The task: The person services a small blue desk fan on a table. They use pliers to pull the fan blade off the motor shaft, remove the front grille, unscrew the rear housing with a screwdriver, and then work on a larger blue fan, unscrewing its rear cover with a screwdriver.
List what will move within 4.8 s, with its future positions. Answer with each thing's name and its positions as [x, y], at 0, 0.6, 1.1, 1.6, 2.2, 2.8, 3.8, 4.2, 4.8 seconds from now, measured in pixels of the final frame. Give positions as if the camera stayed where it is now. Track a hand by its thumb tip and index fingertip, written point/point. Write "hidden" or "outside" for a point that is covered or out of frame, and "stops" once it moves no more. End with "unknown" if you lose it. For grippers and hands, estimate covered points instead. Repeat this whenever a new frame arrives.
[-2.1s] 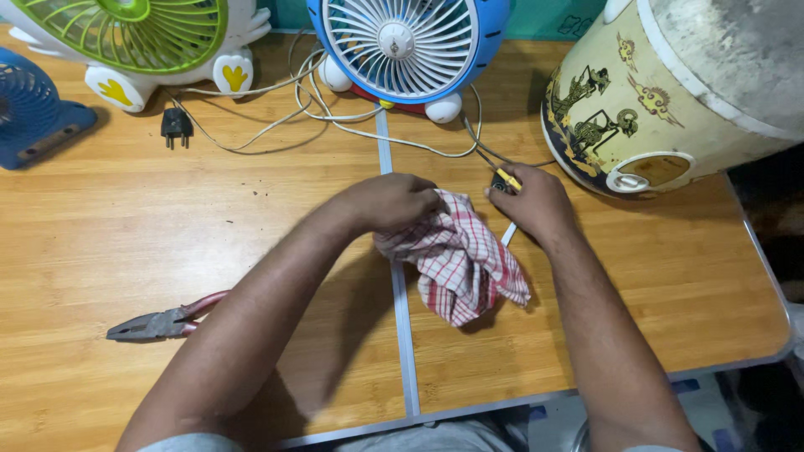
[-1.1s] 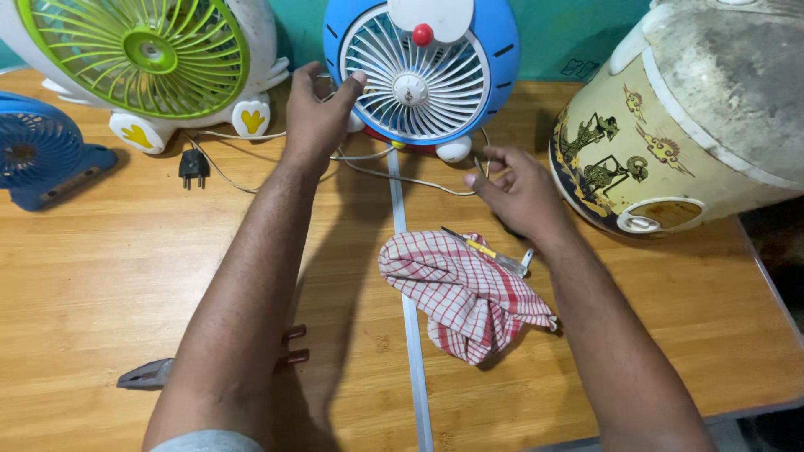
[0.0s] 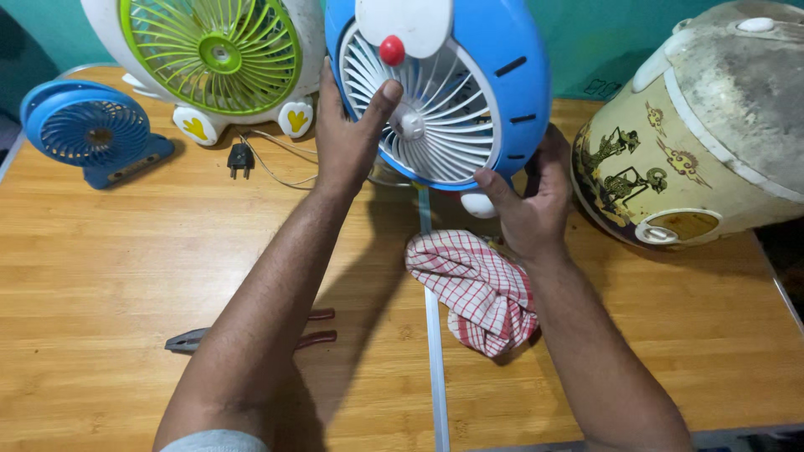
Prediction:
large blue cartoon desk fan: [433, 100] [352, 157] [299, 193] [297, 186] [261, 186] [334, 182] [336, 184] [335, 180] [336, 175]
left hand: [401, 80]/[332, 44] [263, 150]/[317, 99] [214, 145]/[284, 110] [226, 134]/[274, 124] [179, 175]/[208, 147] [238, 175]/[280, 145] [216, 157]/[252, 153] [213, 161]/[247, 154] [216, 160]/[236, 136]
right hand: [480, 176]/[516, 123] [390, 267]/[414, 214] [319, 345]/[321, 302] [297, 319]/[292, 296] [294, 343]/[289, 317] [446, 181]/[418, 156] [439, 208]/[435, 148] [442, 215]/[441, 145] [442, 223]/[448, 143]

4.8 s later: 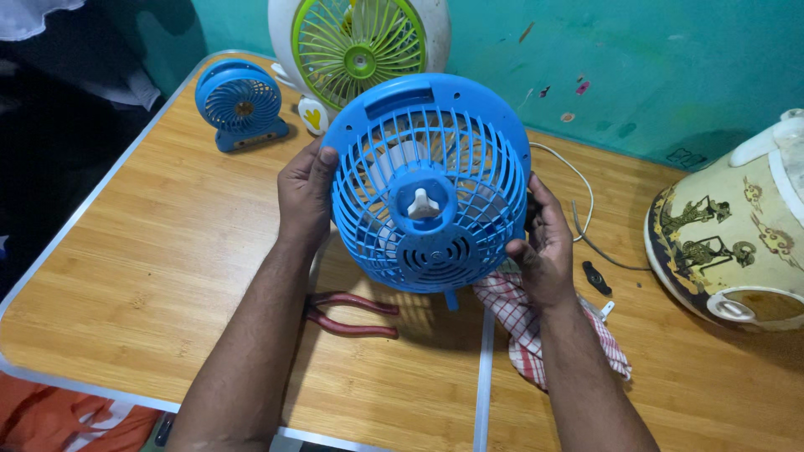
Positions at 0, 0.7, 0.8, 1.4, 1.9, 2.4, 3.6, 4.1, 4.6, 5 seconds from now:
large blue cartoon desk fan: [427, 186] [432, 190] [429, 191] [423, 191] [419, 191] [413, 192] [412, 196] [408, 198] [416, 199] [424, 202]
yellow screwdriver with clear handle: [587, 305] [587, 305] [587, 305] [587, 305] [587, 305] [587, 305] [587, 305] [587, 305] [560, 286] [381, 297]
red and white checkered cloth: [530, 326] [530, 326] [530, 326] [530, 326] [530, 326] [530, 326] [534, 335] [538, 354] stops
left hand: [328, 151]/[344, 134] [338, 149]/[357, 134] [334, 146]/[359, 135] [295, 135]/[356, 134] [337, 142]/[354, 132] [329, 143]/[349, 138] [330, 151]/[349, 151] [330, 154]/[348, 155] [334, 152]/[352, 149] [344, 154]/[359, 160]
right hand: [515, 250]/[529, 180] [528, 229]/[512, 182] [526, 227]/[504, 187] [521, 220]/[497, 193] [519, 215]/[494, 199] [511, 210]/[485, 204] [527, 319]/[520, 298] [583, 292]/[585, 278] [572, 284]/[575, 272] [530, 313]/[525, 287]

